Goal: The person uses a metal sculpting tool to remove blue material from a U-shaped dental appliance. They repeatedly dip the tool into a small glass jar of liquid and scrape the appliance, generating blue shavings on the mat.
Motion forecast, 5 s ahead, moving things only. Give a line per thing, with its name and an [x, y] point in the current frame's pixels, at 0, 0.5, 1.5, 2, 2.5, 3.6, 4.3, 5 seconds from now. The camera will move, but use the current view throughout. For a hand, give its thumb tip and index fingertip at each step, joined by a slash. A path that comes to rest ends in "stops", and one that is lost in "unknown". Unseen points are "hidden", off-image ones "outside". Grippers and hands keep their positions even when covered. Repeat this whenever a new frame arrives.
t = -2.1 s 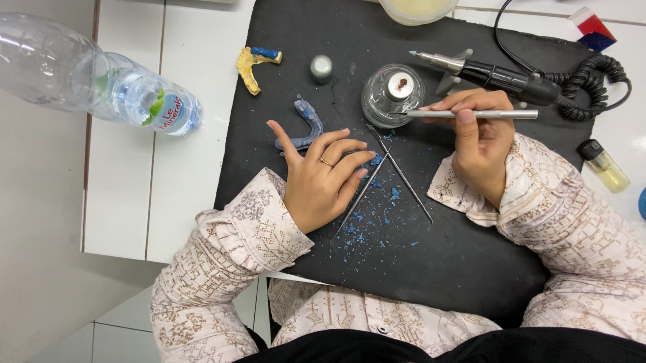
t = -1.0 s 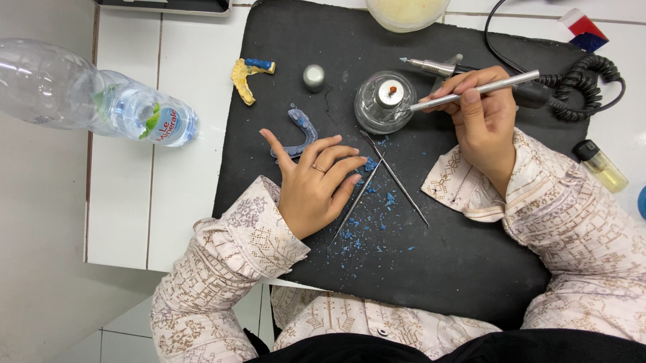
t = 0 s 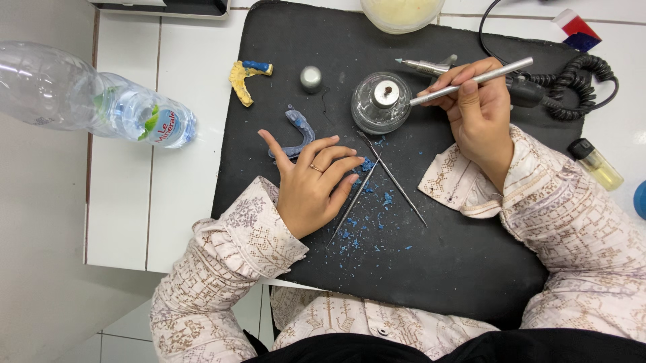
silver craft knife: [464, 85] [466, 85] [466, 68] [462, 74] [457, 91] [465, 113] [458, 112] [423, 175]
left hand: [355, 176]/[358, 163] [355, 176]/[358, 163] [355, 176]/[358, 163] [354, 176]/[358, 164] [354, 176]/[358, 163] [355, 180]/[338, 187] [356, 179]/[351, 176] [359, 183]/[352, 184]
right hand: [463, 82]/[459, 82] [467, 81]/[462, 84] [468, 67]/[471, 58] [463, 70]/[465, 69] [455, 88]/[462, 84] [462, 112]/[475, 102] [462, 106]/[471, 106] [422, 174]/[427, 163]

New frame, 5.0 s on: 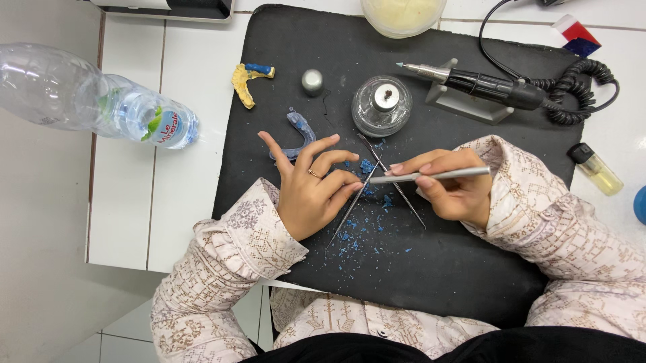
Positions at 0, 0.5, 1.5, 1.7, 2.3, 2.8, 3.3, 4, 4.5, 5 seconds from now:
silver craft knife: [424, 176] [461, 111] [470, 92] [466, 96] [486, 91] [480, 94] [475, 94] [438, 152] [490, 94] [474, 97]
left hand: [360, 184]/[353, 185] [361, 186]/[343, 189] [359, 182]/[354, 178] [358, 181]/[354, 177] [358, 181]/[354, 177] [359, 182]/[355, 177] [359, 182]/[355, 176] [357, 182]/[352, 186] [360, 182]/[355, 171] [360, 180]/[356, 170]
right hand: [422, 176]/[428, 165] [464, 106]/[466, 102] [475, 85]/[470, 85] [472, 88]/[468, 86] [491, 83]/[489, 83] [488, 84]/[484, 86] [483, 83]/[478, 86] [439, 150]/[441, 140] [490, 90]/[488, 85] [474, 93]/[473, 88]

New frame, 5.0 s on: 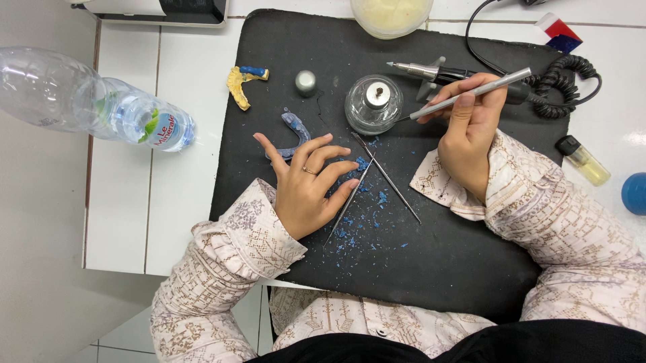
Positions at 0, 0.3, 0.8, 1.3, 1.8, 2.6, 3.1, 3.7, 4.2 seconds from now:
silver craft knife: [464, 97] [449, 104] [448, 128] [444, 114] [438, 165] [417, 102] [449, 90] [426, 69] [443, 52]
left hand: [355, 181]/[351, 171] [356, 181]/[353, 166] [353, 182]/[341, 190] [355, 184]/[350, 169] [355, 186]/[345, 189] [355, 184]/[348, 177] stops
right hand: [464, 92]/[463, 88] [449, 102]/[449, 96] [446, 126]/[448, 118] [444, 112]/[449, 103] [435, 167]/[437, 155] [381, 142]/[410, 100] [422, 132]/[435, 70] [377, 126]/[410, 97] [365, 125]/[414, 83]

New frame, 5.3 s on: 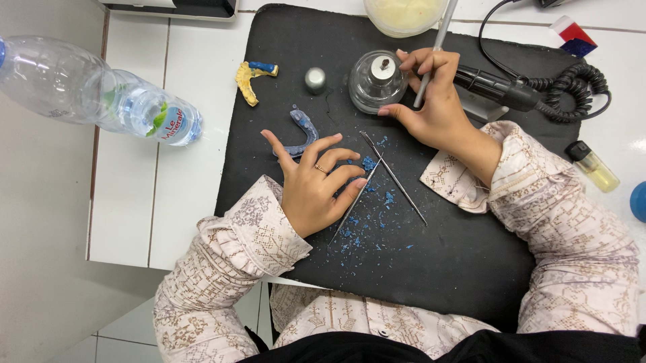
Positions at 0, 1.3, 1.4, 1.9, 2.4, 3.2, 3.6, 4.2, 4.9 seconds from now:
silver craft knife: [436, 50] [399, 88] [394, 81] [395, 71] [414, 62] [458, 74] [435, 83] [423, 119] [427, 106]
left hand: [364, 181]/[357, 179] [361, 179]/[354, 178] [361, 180]/[354, 178] [362, 180]/[355, 180] [363, 182]/[351, 154] [374, 175]/[355, 140] [377, 195]/[368, 158] [373, 199]/[369, 167] [375, 200]/[367, 173]
right hand: [380, 108]/[419, 70] [366, 125]/[407, 83] [363, 117]/[403, 76] [358, 119]/[404, 65] [375, 112]/[413, 66] [423, 79]/[447, 70] [439, 99]/[441, 99] [405, 114]/[414, 105] [412, 99]/[424, 94]

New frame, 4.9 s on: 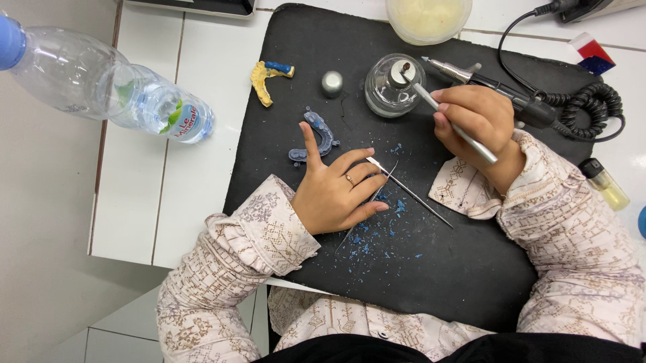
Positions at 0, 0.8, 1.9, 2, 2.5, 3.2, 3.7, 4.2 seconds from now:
silver craft knife: [449, 118] [491, 91] [472, 137] [464, 145] [449, 149] [464, 151] [479, 139] [479, 139]
thin metal sculpting probe: [370, 201] [370, 201] [370, 201] [370, 201] [370, 201] [370, 201] [372, 203] [478, 173]
left hand: [388, 208]/[380, 181] [387, 208]/[380, 184] [369, 170]/[360, 145] [368, 172]/[362, 149] [356, 169]/[353, 170] [364, 170]/[340, 177] [366, 178]/[368, 170] [368, 184]/[367, 155]
right hand: [433, 110]/[446, 106] [476, 84]/[482, 81] [462, 128]/[460, 126] [453, 139]/[451, 137] [443, 141]/[436, 145] [476, 170]/[448, 155] [374, 229]/[351, 217] [455, 172]/[473, 162]

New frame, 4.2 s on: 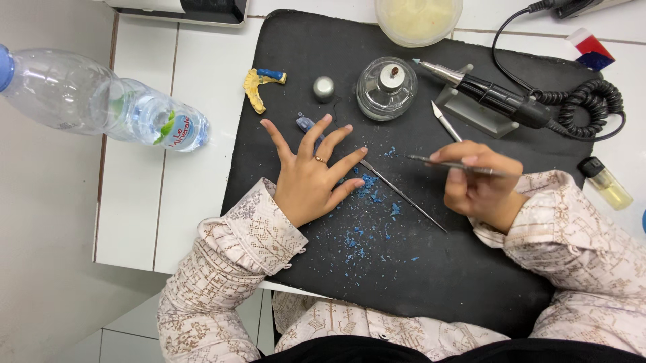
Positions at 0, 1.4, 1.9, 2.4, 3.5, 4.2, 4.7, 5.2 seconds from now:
blue U-shaped dental model: [306, 125] [306, 125] [306, 125] [318, 141] [314, 143] [354, 155] [362, 162] [362, 162]
thin metal sculpting probe: [466, 167] [482, 120] [471, 88] [469, 82] [465, 82] [466, 81] [466, 79] [460, 83]
left hand: [363, 183]/[360, 155] [345, 160]/[348, 151] [330, 157]/[301, 95] [316, 146]/[309, 110] [315, 165]/[287, 115] [347, 183]/[328, 116] [354, 190]/[338, 124] [356, 187]/[337, 124]
right hand: [447, 169]/[463, 158] [471, 118]/[495, 102] [488, 91]/[496, 87] [490, 86]/[498, 79] [483, 86]/[490, 80] [486, 84]/[494, 77] [483, 81]/[489, 75] [474, 85]/[479, 80]

